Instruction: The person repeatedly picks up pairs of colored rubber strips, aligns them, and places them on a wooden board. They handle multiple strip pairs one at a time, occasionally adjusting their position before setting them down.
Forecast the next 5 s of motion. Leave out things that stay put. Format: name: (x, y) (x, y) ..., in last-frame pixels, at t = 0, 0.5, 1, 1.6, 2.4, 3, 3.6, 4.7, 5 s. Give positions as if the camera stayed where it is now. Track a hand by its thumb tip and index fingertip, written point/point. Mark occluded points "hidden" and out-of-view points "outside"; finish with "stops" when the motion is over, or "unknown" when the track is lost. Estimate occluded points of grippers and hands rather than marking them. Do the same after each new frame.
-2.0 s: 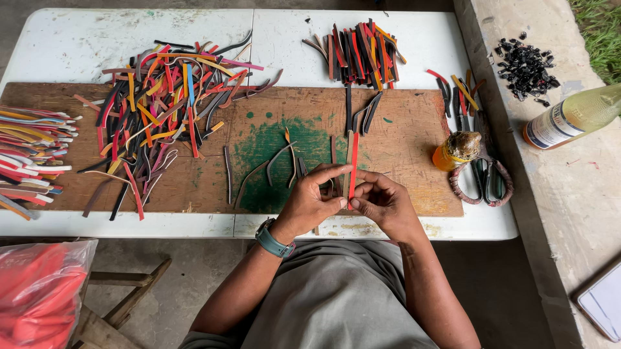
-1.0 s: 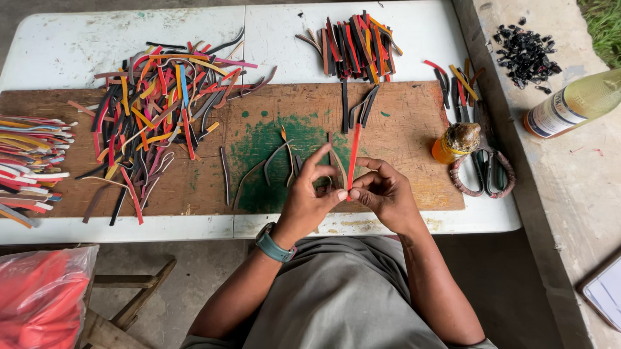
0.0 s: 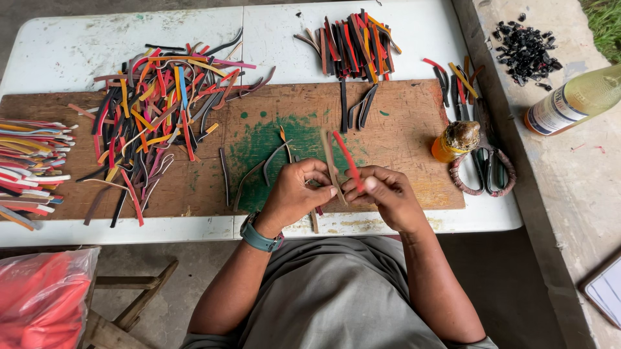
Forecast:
red rubber strip: (349, 162) (348, 166) (353, 192) (368, 172) (343, 162) (345, 161) (342, 160) (349, 158) (357, 159)
tan rubber strip: (331, 166) (319, 173) (351, 183) (312, 158) (333, 161) (333, 160) (331, 161) (345, 149) (349, 160)
left hand: (335, 191)/(333, 176) (330, 193)/(322, 192) (355, 200)/(357, 196) (318, 170)/(321, 168) (329, 191)/(338, 155) (330, 196)/(337, 152) (331, 197)/(336, 153) (353, 183)/(350, 154) (348, 178)/(346, 159)
right hand: (364, 182)/(350, 175) (360, 191)/(354, 180) (379, 172)/(380, 154) (367, 191)/(366, 189) (347, 196)/(344, 177) (348, 198)/(346, 173) (346, 198)/(345, 174) (356, 186)/(360, 184) (360, 193)/(359, 187)

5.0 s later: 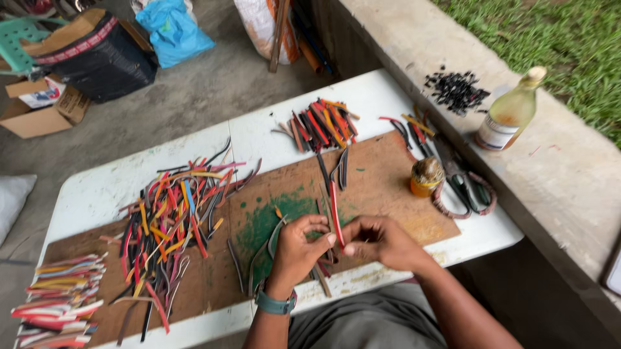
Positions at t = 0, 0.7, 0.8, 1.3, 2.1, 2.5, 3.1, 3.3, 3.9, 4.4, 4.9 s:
red rubber strip: (336, 215) (341, 231) (334, 219) (333, 221) (334, 236) (331, 235) (333, 250) (333, 253) (334, 252) (335, 257) (331, 257)
tan rubber strip: (331, 217) (314, 224) (329, 221) (327, 221) (325, 237) (325, 236) (329, 250) (328, 253) (330, 253) (332, 257) (328, 258)
left hand: (333, 233)/(328, 217) (324, 238)/(322, 229) (325, 239)/(323, 230) (329, 240)/(322, 230) (323, 240)/(324, 234) (323, 240)/(323, 229) (329, 252)/(320, 234) (324, 246)/(321, 238) (321, 240)/(321, 230) (327, 241)/(323, 233) (322, 239)/(321, 228)
right hand: (348, 245)/(346, 240) (342, 241)/(343, 236) (342, 241)/(343, 235) (343, 241)/(342, 236) (337, 243)/(338, 238) (338, 242)/(338, 238) (335, 247)/(334, 243) (336, 247)/(333, 241) (336, 241)/(336, 240) (331, 243)/(338, 244) (334, 237)/(332, 232)

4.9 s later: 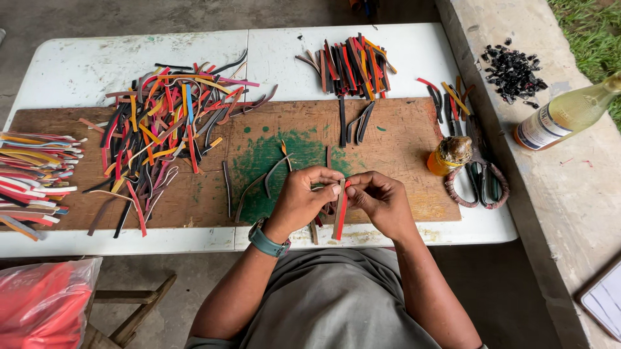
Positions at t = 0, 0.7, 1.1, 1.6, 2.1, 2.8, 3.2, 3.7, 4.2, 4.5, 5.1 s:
red rubber strip: (343, 208) (345, 213) (349, 222) (355, 221) (358, 193) (358, 183) (351, 152) (354, 114) (356, 80) (357, 61) (357, 61)
tan rubber strip: (339, 208) (341, 213) (345, 221) (356, 222) (360, 193) (356, 185) (345, 153) hidden hidden hidden hidden
black rubber strip: (342, 122) (342, 122) (342, 122) (342, 122) (342, 122) (342, 122) (342, 122) (342, 122) (337, 130) (334, 137) (348, 177)
left hand: (339, 188)/(340, 177) (339, 188)/(339, 179) (340, 187)/(341, 183) (352, 186)/(351, 183) (356, 174)/(354, 169) (349, 180)/(349, 164) (331, 167)/(325, 148) (261, 163)/(260, 156) (227, 175)/(221, 168) (217, 179)/(213, 173) (225, 185)/(219, 180)
right hand: (350, 190)/(348, 184) (352, 189)/(348, 187) (349, 189)/(349, 189) (363, 189)/(362, 189) (366, 170)/(364, 171) (366, 182)/(360, 178) (359, 180)/(361, 171) (348, 66)/(347, 62) (345, 93)/(340, 89) (335, 152)/(336, 145) (347, 194)/(346, 181)

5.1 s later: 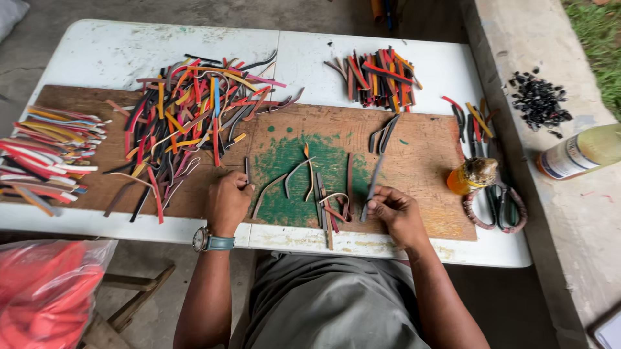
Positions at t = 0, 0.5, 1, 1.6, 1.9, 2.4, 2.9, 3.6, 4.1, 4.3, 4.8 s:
black rubber strip: (373, 186) (372, 188) (339, 187) (355, 185) (363, 184) (379, 177) (375, 178) (377, 181) (382, 180) (381, 179) (374, 176)
orange rubber strip: (311, 173) (306, 167) (311, 172) (335, 177) (355, 181) (365, 185) stops
left hand: (253, 183)/(247, 177) (313, 191)/(306, 185) (310, 186)/(308, 184) (329, 195)/(331, 181) (349, 204)/(357, 175) (356, 210)/(368, 187) (364, 212)/(369, 193) (365, 210)/(371, 182) stops
right hand: (372, 203)/(370, 190) (371, 205)/(370, 191) (339, 205)/(338, 191) (355, 202)/(351, 189) (366, 202)/(364, 183) (379, 195)/(380, 174) (373, 200)/(373, 181) (370, 216)/(371, 186) (377, 216)/(381, 187) stops

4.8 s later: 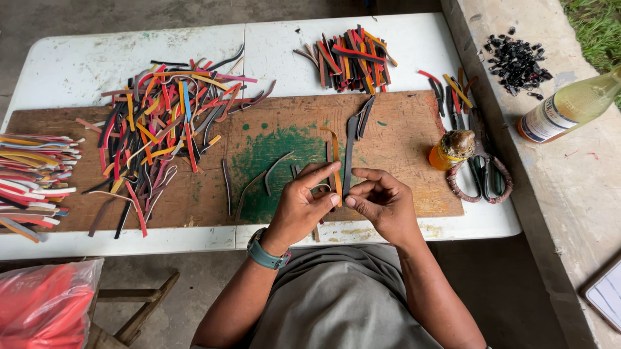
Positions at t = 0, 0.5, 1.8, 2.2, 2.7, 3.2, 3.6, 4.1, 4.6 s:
black rubber strip: (348, 160) (351, 158) (350, 171) (347, 171) (346, 173) (349, 164) (346, 157) (356, 170) (358, 174)
orange rubber strip: (337, 167) (333, 165) (341, 176) (339, 173) (339, 176) (342, 168) (341, 163) (351, 169) (349, 176)
left hand: (338, 199)/(341, 164) (337, 195)/(337, 162) (339, 193)/(327, 156) (336, 190)/(325, 163) (336, 192)/(327, 168) (341, 188)/(332, 165) (351, 191)/(339, 173) (348, 178)/(348, 166) (343, 177)/(342, 171)
right hand: (351, 201)/(355, 174) (351, 199)/(356, 173) (350, 192)/(350, 185) (351, 188)/(347, 185) (350, 191)/(348, 187) (354, 192)/(353, 192) (356, 186)/(356, 186) (364, 184)/(361, 174) (363, 178)/(363, 176)

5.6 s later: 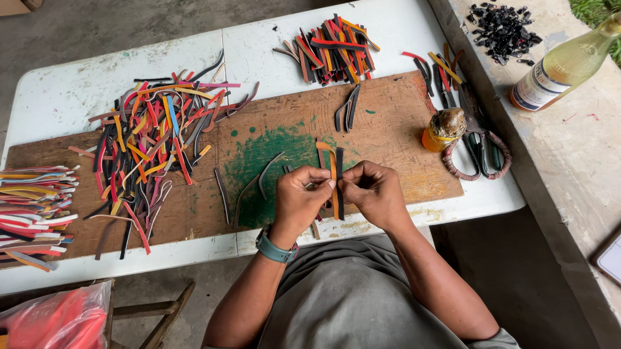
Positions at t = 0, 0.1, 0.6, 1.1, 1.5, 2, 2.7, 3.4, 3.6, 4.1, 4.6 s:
black rubber strip: (340, 183) (344, 188) (345, 194) (343, 195) (344, 199) (342, 200) (344, 207) (345, 216) (340, 222) (352, 223) (350, 224)
orange rubber strip: (334, 181) (339, 190) (339, 195) (337, 197) (339, 202) (336, 201) (339, 209) (339, 218) (335, 222) (349, 224) (345, 224)
left hand: (334, 181)/(334, 176) (335, 186)/(334, 179) (334, 184)/(335, 176) (333, 182)/(333, 173) (333, 182)/(330, 185) (331, 182)/(332, 163) (332, 182)/(334, 174) (335, 184)/(334, 180) (337, 192)/(337, 183) stops

